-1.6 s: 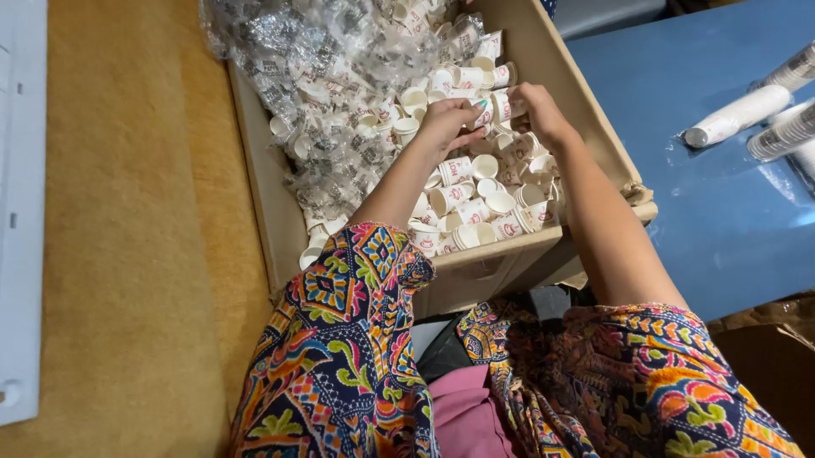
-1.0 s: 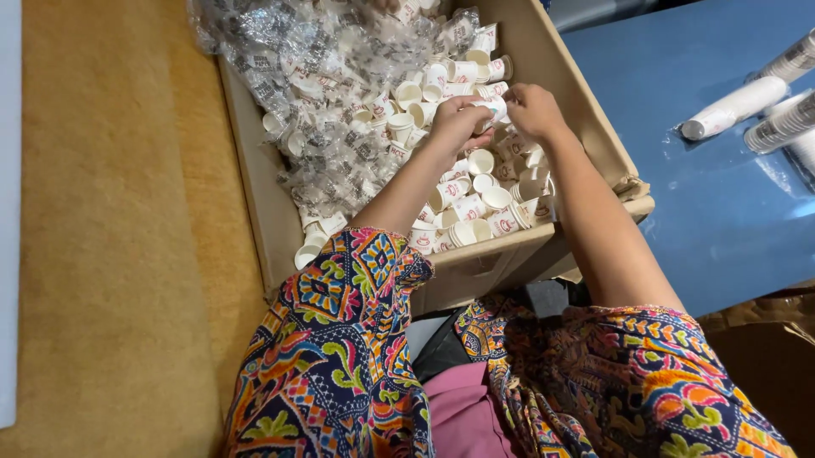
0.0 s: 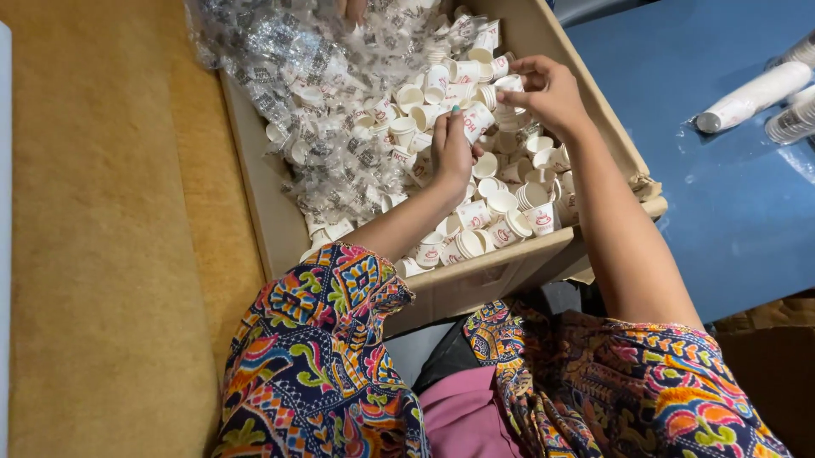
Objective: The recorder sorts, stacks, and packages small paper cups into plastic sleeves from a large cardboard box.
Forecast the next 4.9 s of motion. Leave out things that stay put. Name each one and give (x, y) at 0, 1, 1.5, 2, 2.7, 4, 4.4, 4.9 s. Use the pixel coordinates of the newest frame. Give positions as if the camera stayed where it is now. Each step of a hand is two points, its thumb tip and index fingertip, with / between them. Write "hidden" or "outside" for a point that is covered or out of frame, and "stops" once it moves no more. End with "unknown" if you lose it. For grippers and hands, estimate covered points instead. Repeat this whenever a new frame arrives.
tall stack of white paper cups: (475, 122) (473, 118) (469, 126) (469, 116) (470, 125) (453, 85) (457, 88) (456, 94)
left hand: (457, 112)/(467, 117) (456, 115)/(459, 115) (452, 123)/(452, 119) (462, 116)/(455, 115) (457, 118)/(457, 116) (436, 74)/(440, 74) (444, 76)/(447, 76) (442, 79)/(447, 79)
right hand: (499, 95)/(511, 70) (495, 86)/(489, 89) (506, 91)/(508, 91) (487, 97)/(486, 103) (495, 82)/(481, 82) (480, 131)/(485, 108) (495, 124)/(494, 116) (486, 106)/(500, 111)

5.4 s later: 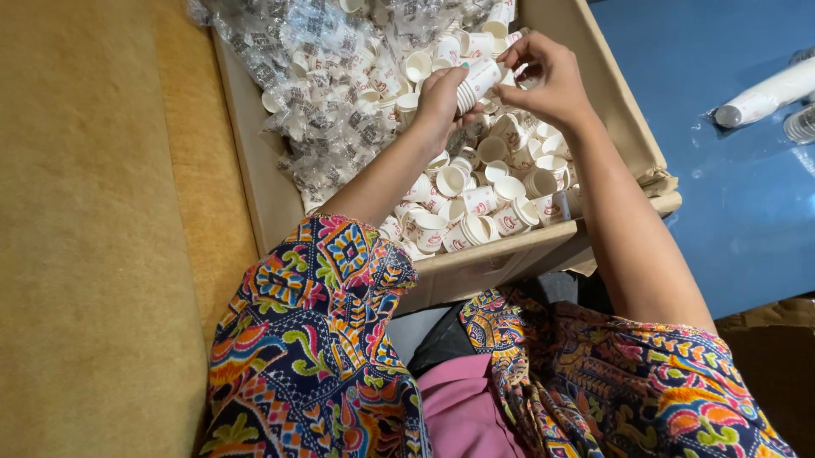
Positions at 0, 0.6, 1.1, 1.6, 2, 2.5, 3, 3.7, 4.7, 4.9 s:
tall stack of white paper cups: (476, 84) (505, 107) (489, 96) (489, 100) (503, 105) (484, 88) (493, 104) (503, 118) (475, 101) (486, 108)
left hand: (463, 68)/(473, 73) (501, 80)/(515, 93) (480, 80)/(488, 93) (478, 91)/(482, 92) (502, 91)/(502, 118) (471, 78)/(482, 100) (484, 93)/(489, 114) (494, 107)/(500, 110) (467, 82)/(481, 95) (483, 83)/(492, 107)
right hand: (496, 89)/(509, 67) (540, 37)/(499, 38) (513, 137)/(508, 124) (504, 104)/(509, 49) (516, 98)/(512, 33) (503, 122)/(509, 115) (542, 80)/(548, 70) (524, 76)/(534, 74) (512, 104)/(517, 94) (522, 79)/(536, 75)

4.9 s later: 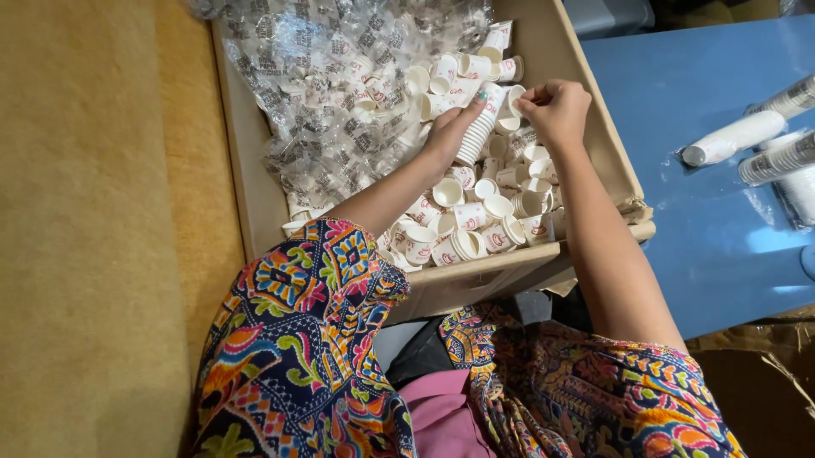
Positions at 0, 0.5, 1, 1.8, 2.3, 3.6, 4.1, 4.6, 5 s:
tall stack of white paper cups: (480, 123) (483, 129) (512, 126) (456, 128) (472, 140) (462, 123) (469, 133) (471, 141) (471, 121)
left hand: (480, 99)/(486, 123) (487, 104)/(488, 122) (513, 103)/(520, 125) (460, 105)/(463, 127) (479, 120)/(479, 141) (464, 102)/(465, 113) (475, 112)/(475, 122) (485, 113)/(474, 114) (473, 104)/(473, 98)
right hand: (516, 100)/(529, 97) (522, 83)/(517, 85) (521, 132)/(526, 132) (498, 111)/(508, 103) (499, 102)/(510, 105) (524, 153)/(526, 145) (511, 84)/(520, 71) (504, 85)/(507, 84) (504, 146)/(509, 142)

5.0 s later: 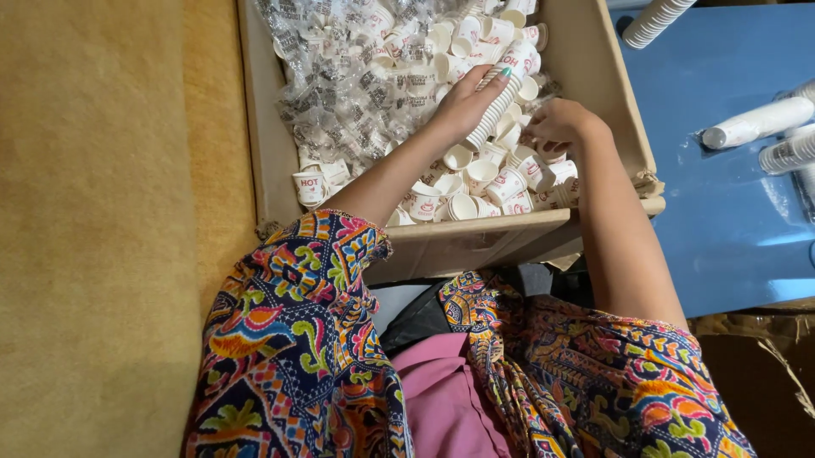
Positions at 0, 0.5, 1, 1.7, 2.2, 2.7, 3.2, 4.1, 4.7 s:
tall stack of white paper cups: (499, 95) (499, 102) (502, 106) (505, 99) (516, 113) (512, 106) (511, 110) (523, 80) (607, 70)
left hand: (504, 76)/(502, 71) (508, 78)/(505, 71) (508, 90)/(501, 79) (502, 83)/(497, 72) (516, 98)/(513, 91) (510, 92)/(507, 82) (511, 95)/(510, 90) (505, 68)/(505, 58) (509, 57)/(521, 49)
right hand: (528, 126)/(533, 123) (549, 57)/(551, 51) (551, 50)/(532, 60) (533, 81)/(545, 73) (564, 52)/(555, 60) (517, 155)/(503, 136) (568, 48)/(578, 33) (512, 94)/(553, 25) (525, 142)/(666, 57)

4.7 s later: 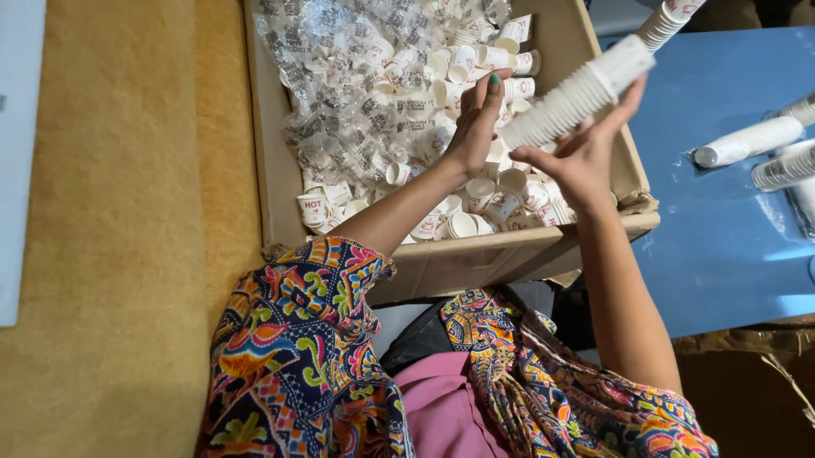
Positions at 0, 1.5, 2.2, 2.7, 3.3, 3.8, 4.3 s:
tall stack of white paper cups: (579, 95) outside outside (799, 208) (778, 198) (712, 210) (728, 299)
clear plastic sleeve: hidden (771, 188) outside (763, 163) (798, 192) (709, 206) (727, 296)
left hand: (493, 82)/(505, 73) (611, 195)/(640, 156) (750, 170)/(744, 178) (754, 119)/(737, 110) (668, 166)/(658, 169) (651, 186)/(648, 175) (683, 190)/(680, 186)
right hand: (514, 161)/(641, 77) (635, 191)/(655, 179) outside outside/(808, 158) (710, 200)/(718, 192) (709, 198)/(696, 197) (709, 216)/(687, 209)

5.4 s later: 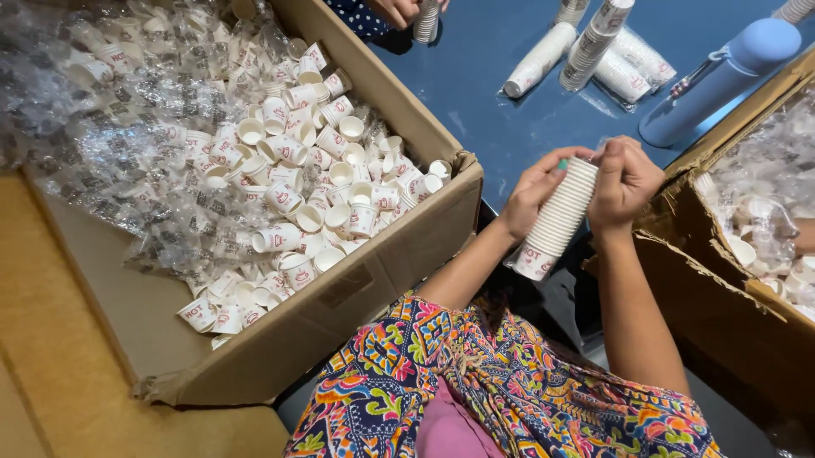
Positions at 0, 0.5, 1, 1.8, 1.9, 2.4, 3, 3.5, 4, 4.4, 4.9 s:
tall stack of white paper cups: (556, 219) (556, 224) (590, 193) (575, 138) (575, 138) (575, 138) (575, 138) (575, 138) (575, 138) hidden hidden
clear plastic sleeve: (556, 219) (557, 224) (593, 194) (575, 138) (575, 138) (575, 138) (575, 138) (575, 138) (575, 138) hidden hidden
short stack of white paper cups: hidden hidden hidden hidden hidden hidden (346, 145) (350, 119) (309, 149) (305, 139) (317, 142)
left hand: (566, 171)/(588, 156) (553, 156)/(541, 174) (542, 138)/(518, 124) (261, 195)/(232, 175) (278, 211)/(260, 199) (300, 203)/(288, 194) (305, 201)/(293, 190) (314, 202)/(298, 187) (321, 152)/(303, 136) (312, 141)/(297, 126) (324, 145)/(314, 137)
right hand: (614, 142)/(595, 161) (595, 152)/(578, 155) (542, 169)/(576, 142) (577, 124)/(646, 112) (565, 137)/(618, 111) (362, 132)/(354, 116) (364, 153)/(330, 138) (340, 142)/(346, 104) (317, 145)/(300, 136) (335, 230)/(347, 212) (336, 124)/(341, 123)

